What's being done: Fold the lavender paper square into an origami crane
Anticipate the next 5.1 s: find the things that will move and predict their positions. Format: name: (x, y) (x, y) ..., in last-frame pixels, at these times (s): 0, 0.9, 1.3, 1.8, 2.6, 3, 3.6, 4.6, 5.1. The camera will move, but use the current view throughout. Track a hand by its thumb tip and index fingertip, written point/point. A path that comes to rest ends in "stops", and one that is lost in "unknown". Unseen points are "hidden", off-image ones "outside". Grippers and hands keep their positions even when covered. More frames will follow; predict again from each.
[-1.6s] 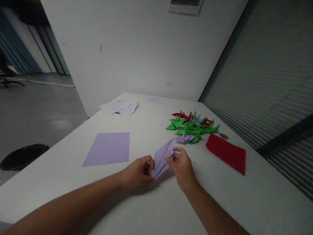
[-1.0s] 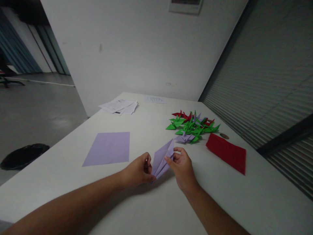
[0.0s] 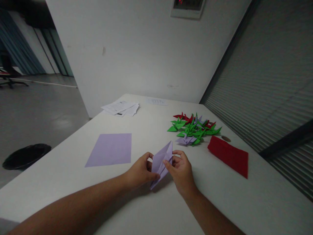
partly folded lavender paper: (162, 163) (164, 161) (158, 165) (157, 166) (156, 167) (157, 170) (161, 167) (164, 162) (165, 161)
left hand: (161, 178)/(155, 163) (161, 183)/(156, 166) (163, 176)/(156, 161) (163, 173)/(155, 159) (163, 173)/(156, 160) (161, 176)/(155, 160) (157, 186)/(157, 165) (155, 186)/(155, 164) (154, 184)/(155, 163)
right hand: (164, 159)/(172, 154) (165, 158)/(174, 153) (160, 161)/(168, 156) (157, 162)/(164, 155) (160, 159)/(166, 156) (162, 158)/(166, 157) (167, 154)/(171, 153) (171, 152)/(176, 151) (171, 152)/(177, 150)

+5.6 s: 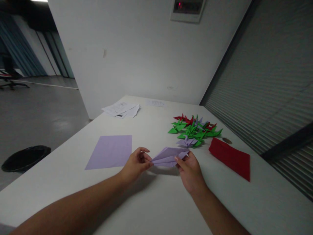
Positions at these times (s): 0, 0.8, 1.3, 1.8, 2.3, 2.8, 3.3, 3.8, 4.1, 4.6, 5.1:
partly folded lavender paper: (169, 157) (160, 178) (160, 177) (160, 175) (159, 172) (159, 172) (159, 171) (160, 173) (163, 177) stops
left hand: (155, 163)/(149, 153) (150, 156)/(145, 151) (155, 161)/(148, 152) (161, 172)/(154, 159) (160, 169)/(152, 157) (160, 169)/(153, 157) (158, 165)/(157, 161) (154, 158)/(149, 154) (149, 168)/(148, 168) (151, 172)/(152, 177) (154, 191)/(160, 180)
right hand: (175, 156)/(181, 150) (173, 161)/(171, 157) (158, 175)/(158, 171) (158, 172)/(159, 167) (162, 169)/(163, 167) (163, 169)/(163, 167) (163, 168)/(162, 167) (161, 168)/(161, 173) (166, 171)/(166, 169) (166, 175)/(164, 174) (165, 177)/(164, 174)

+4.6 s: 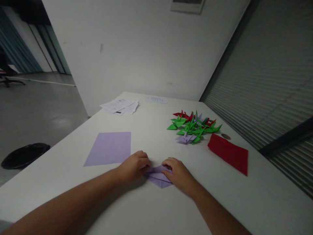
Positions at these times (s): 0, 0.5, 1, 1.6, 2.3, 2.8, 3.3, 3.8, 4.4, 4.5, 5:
left hand: (149, 168)/(150, 173) (152, 187)/(158, 176) (150, 190)/(158, 175) stops

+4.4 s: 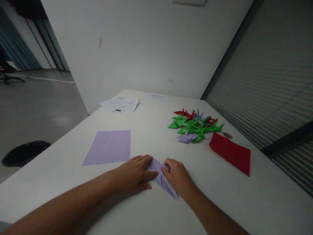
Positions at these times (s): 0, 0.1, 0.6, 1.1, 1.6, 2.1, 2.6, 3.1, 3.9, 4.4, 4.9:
right hand: (164, 168)/(164, 170) (164, 168)/(164, 170) (165, 168)/(166, 174) (164, 172)/(162, 176) (164, 176)/(157, 174) (164, 176)/(157, 174) (163, 178)/(155, 174) (163, 179)/(154, 175) (162, 179)/(154, 174) (165, 181)/(154, 173) (165, 182)/(156, 177)

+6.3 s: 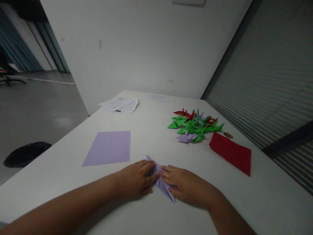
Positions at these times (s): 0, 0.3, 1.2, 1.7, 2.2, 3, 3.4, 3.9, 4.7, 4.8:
partly folded lavender paper: (160, 178) (161, 178) (162, 179) (162, 179) (162, 179) (162, 180) (162, 180) (162, 180) (159, 186) (158, 186)
left hand: (152, 193)/(160, 175) (152, 193)/(160, 177) (151, 196)/(162, 184) (150, 201)/(163, 184) (149, 204)/(162, 188) (146, 208)/(160, 186) (145, 208)/(161, 187) (146, 208)/(161, 187) (150, 201)/(164, 185) (150, 197)/(164, 184)
right hand: (170, 190)/(157, 179) (172, 188)/(162, 187) unknown

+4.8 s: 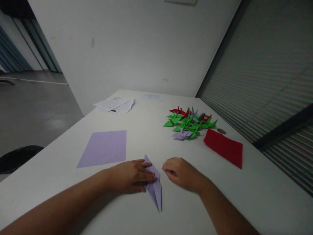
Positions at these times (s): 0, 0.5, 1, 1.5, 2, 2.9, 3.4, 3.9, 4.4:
partly folded lavender paper: (154, 182) (152, 182) (152, 183) (150, 183) (151, 174) (154, 172) (152, 173) (154, 169) (155, 169)
left hand: (146, 194)/(159, 181) (144, 190)/(153, 174) (145, 184)/(150, 182) (144, 184)/(152, 181) (149, 182)/(158, 173) (156, 168)/(154, 168) (155, 167)/(149, 155) (149, 173)/(155, 176) (147, 178)/(155, 177)
right hand: (166, 172)/(164, 175) (163, 180)/(154, 176) (159, 181)/(154, 182) (155, 181)/(152, 182) (157, 172)/(152, 175) (153, 166)/(155, 165) (153, 168)/(157, 157) (159, 165)/(161, 152) (167, 174)/(158, 170)

